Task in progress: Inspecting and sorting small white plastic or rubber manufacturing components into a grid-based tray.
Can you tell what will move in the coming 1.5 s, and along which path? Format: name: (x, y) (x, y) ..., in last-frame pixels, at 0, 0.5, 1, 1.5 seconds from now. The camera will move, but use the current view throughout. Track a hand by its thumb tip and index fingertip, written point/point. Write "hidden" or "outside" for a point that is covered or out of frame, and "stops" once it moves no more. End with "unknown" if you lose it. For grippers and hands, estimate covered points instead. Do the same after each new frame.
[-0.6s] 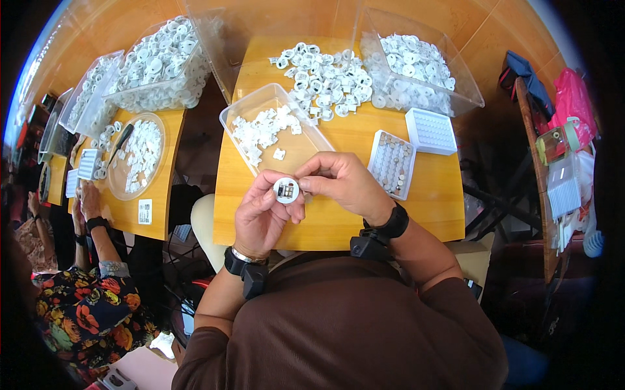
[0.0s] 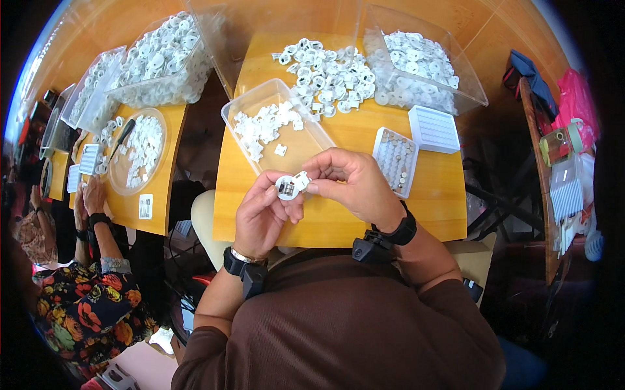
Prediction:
round white plastic housing: (286, 188) (296, 196) (300, 195) (306, 178)
small white plastic cover: (303, 180) (296, 194) (301, 192) hidden
left hand: (269, 185)/(287, 180) (279, 186)/(297, 186) (286, 188)/(302, 182) (296, 185)/(305, 165)
right hand: (311, 186)/(304, 171) (311, 196)/(299, 185) (314, 191)/(300, 184) (315, 178)/(312, 163)

